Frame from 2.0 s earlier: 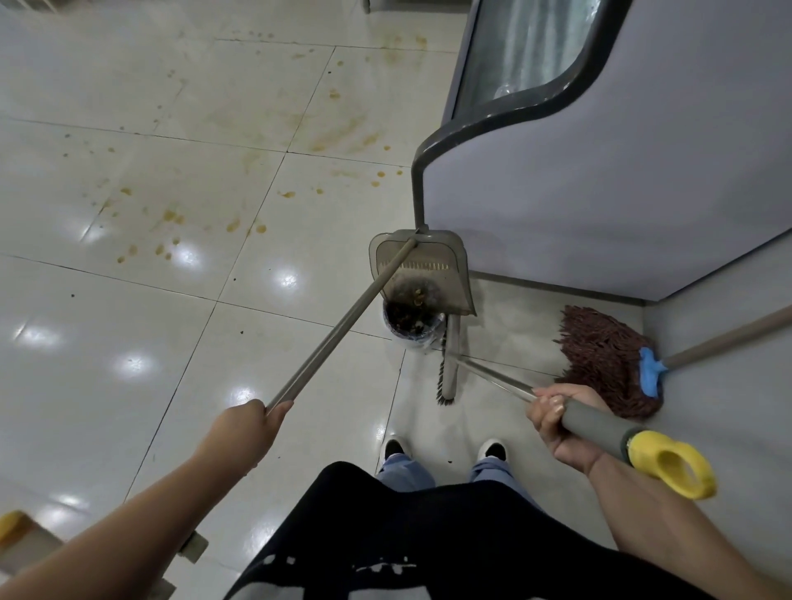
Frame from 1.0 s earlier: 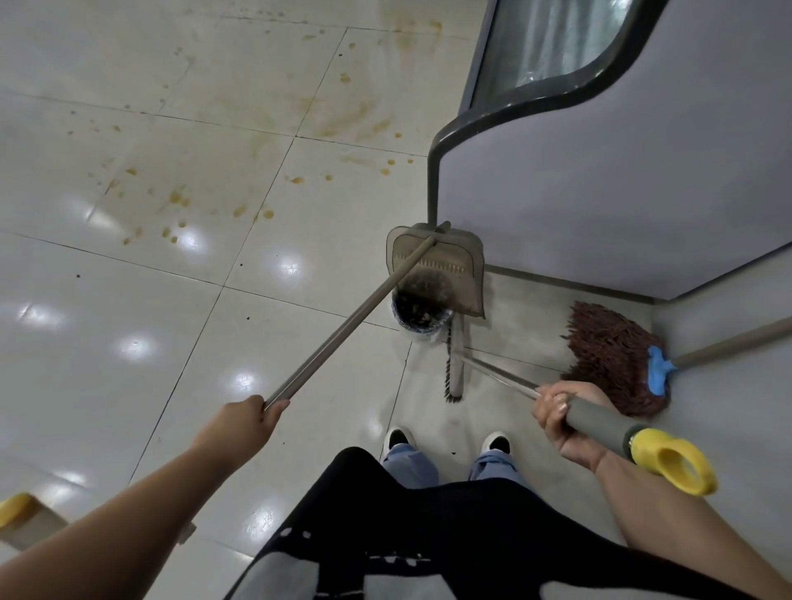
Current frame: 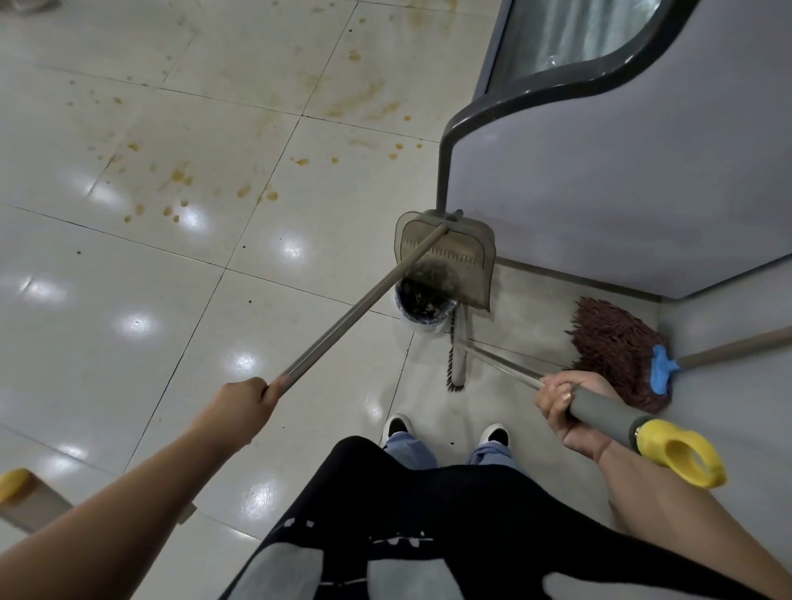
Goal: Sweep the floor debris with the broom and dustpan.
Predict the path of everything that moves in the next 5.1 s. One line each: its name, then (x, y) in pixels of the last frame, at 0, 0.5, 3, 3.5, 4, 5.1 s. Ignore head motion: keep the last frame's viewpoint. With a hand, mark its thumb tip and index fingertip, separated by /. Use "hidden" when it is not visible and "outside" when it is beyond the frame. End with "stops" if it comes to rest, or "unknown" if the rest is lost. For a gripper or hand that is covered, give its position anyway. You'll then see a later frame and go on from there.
long-handled gray dustpan: (447, 256) (452, 256) (594, 300) (577, 273) (560, 246) (486, 331)
gray broom with yellow loop tip: hidden hidden (699, 372) (672, 292) (646, 214) (623, 142)
left hand: (280, 374)/(256, 411) (290, 374)/(268, 411) (570, 320)/(587, 321) unknown

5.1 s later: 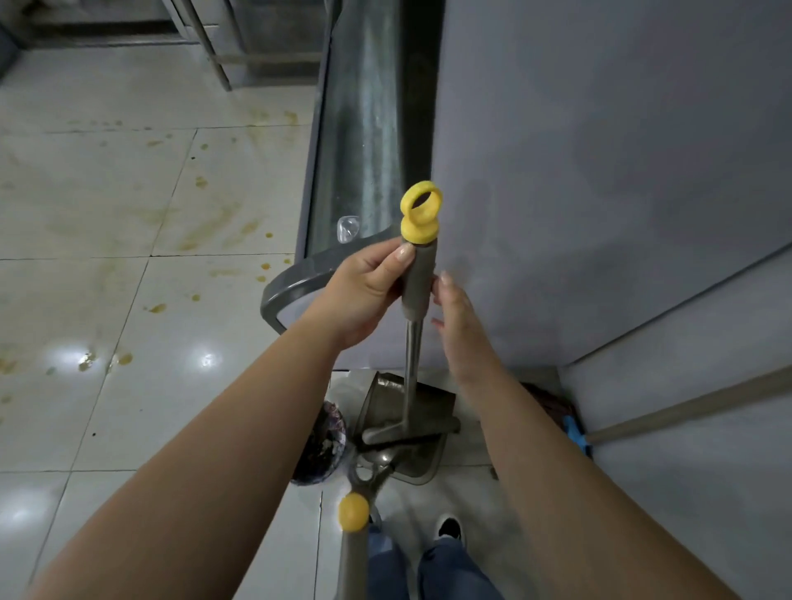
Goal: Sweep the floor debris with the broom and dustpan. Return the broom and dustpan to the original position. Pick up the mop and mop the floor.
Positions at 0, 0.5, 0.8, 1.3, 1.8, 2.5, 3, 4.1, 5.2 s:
gray broom with yellow loop tip: (412, 346) (390, 324) (394, 312) (380, 314) stops
brown string mop with blue fittings: (566, 427) (566, 427) (566, 427) (566, 427) (566, 427) (584, 450) (576, 447) (580, 510) outside
left hand: (414, 245)/(433, 254) (350, 218)/(371, 235) (350, 239)/(365, 251) (335, 240)/(348, 251) (552, 235)/(561, 267) outside/(739, 372) (772, 341)/(727, 361) outside unknown
right hand: (433, 268)/(406, 279) (365, 249)/(363, 252) (375, 247)/(369, 277) (396, 252)/(378, 292) (631, 260)/(592, 305) outside outside unknown

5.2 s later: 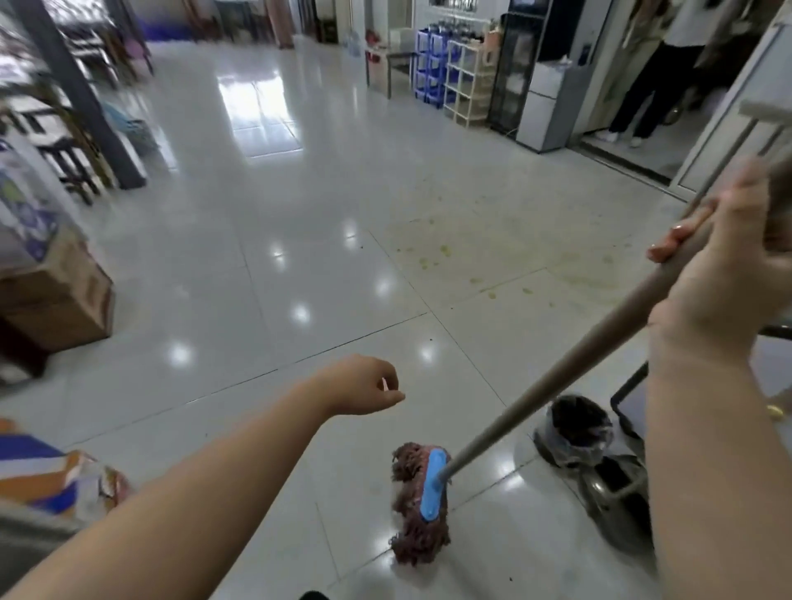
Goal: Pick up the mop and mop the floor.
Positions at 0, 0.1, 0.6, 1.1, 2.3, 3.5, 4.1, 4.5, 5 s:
brown string mop with blue fittings: (429, 487) (408, 450) (405, 402) (412, 453) (394, 499) (509, 310) (460, 390) (478, 382) (551, 339)
left hand: (403, 391)/(393, 390) (381, 374)/(372, 374) (436, 420)/(424, 435) (470, 458)/(528, 464) outside (373, 385)/(357, 414) (249, 358)/(219, 368) (295, 329)/(267, 340) (462, 285)/(448, 289)
right hand: outside outside/(757, 31) (615, 253)/(638, 275) outside/(540, 431) outside (401, 347)/(385, 365) (300, 357)/(285, 373) (338, 336)/(322, 341) (479, 293)/(467, 297)

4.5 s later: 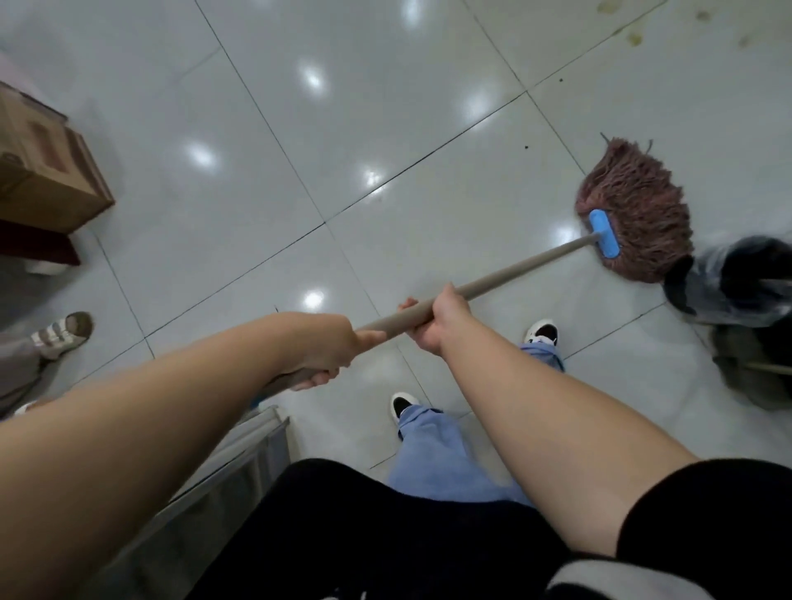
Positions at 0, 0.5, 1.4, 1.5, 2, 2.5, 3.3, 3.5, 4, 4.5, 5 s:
brown string mop with blue fittings: (610, 231) outside outside outside outside outside outside outside outside outside outside
left hand: (382, 333)/(342, 368) (733, 161)/(707, 189) outside outside outside outside outside outside outside outside outside
right hand: (441, 281)/(417, 299) (725, 136)/(699, 157) outside outside outside outside outside outside outside outside outside

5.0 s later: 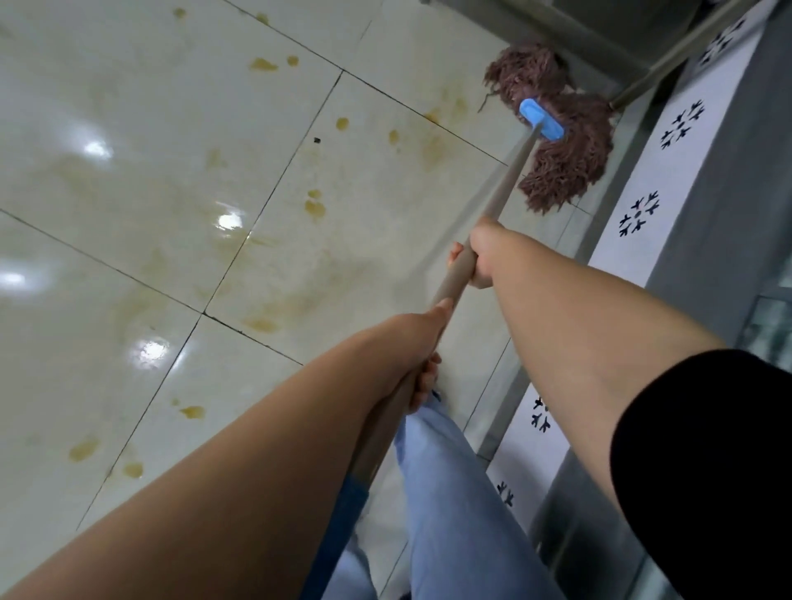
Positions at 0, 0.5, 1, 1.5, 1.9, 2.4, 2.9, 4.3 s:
brown string mop with blue fittings: (543, 119) (197, 432) (278, 284) (476, 51) (365, 167) (50, 575) (239, 295) outside
left hand: (455, 298)/(437, 358) outside (144, 563)/outside (439, 165)/(418, 224) (258, 372)/(228, 435) outside (59, 488)/outside outside
right hand: (473, 227)/(462, 242) (148, 504)/(127, 533) (254, 368)/(234, 398) (438, 156)/(424, 159) (300, 302)/(300, 316) outside (204, 321)/(185, 351) outside

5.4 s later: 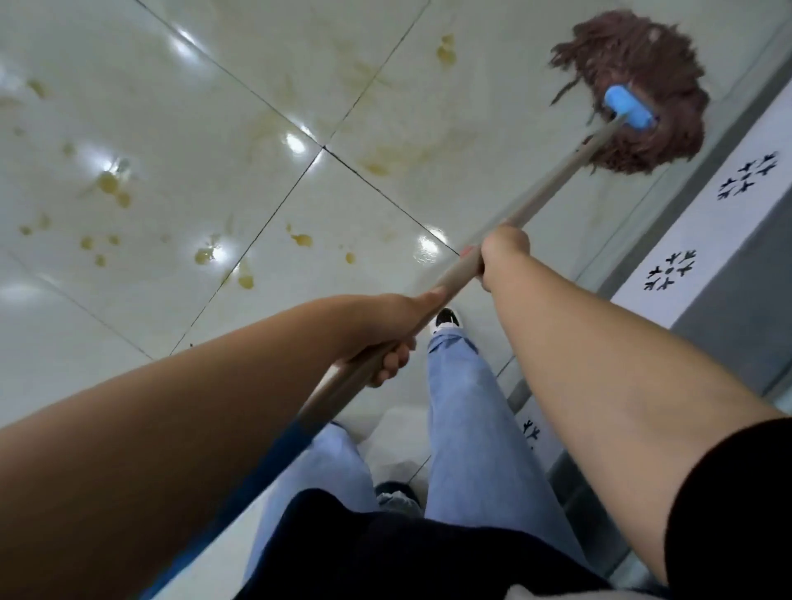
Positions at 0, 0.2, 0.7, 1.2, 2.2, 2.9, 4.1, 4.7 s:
brown string mop with blue fittings: (631, 106) (462, 230) (170, 488) (336, 317) (310, 307) outside (259, 41) outside
left hand: (451, 286)/(411, 341) (268, 376)/(226, 422) outside (154, 488)/(109, 548) (149, 452)/(102, 508) outside (182, 231)/(149, 287) outside
right hand: (495, 230)/(483, 229) (366, 290)/(361, 293) (97, 519)/(99, 521) (278, 380)/(281, 379) (271, 342)/(263, 350) outside (278, 167)/(272, 180) outside

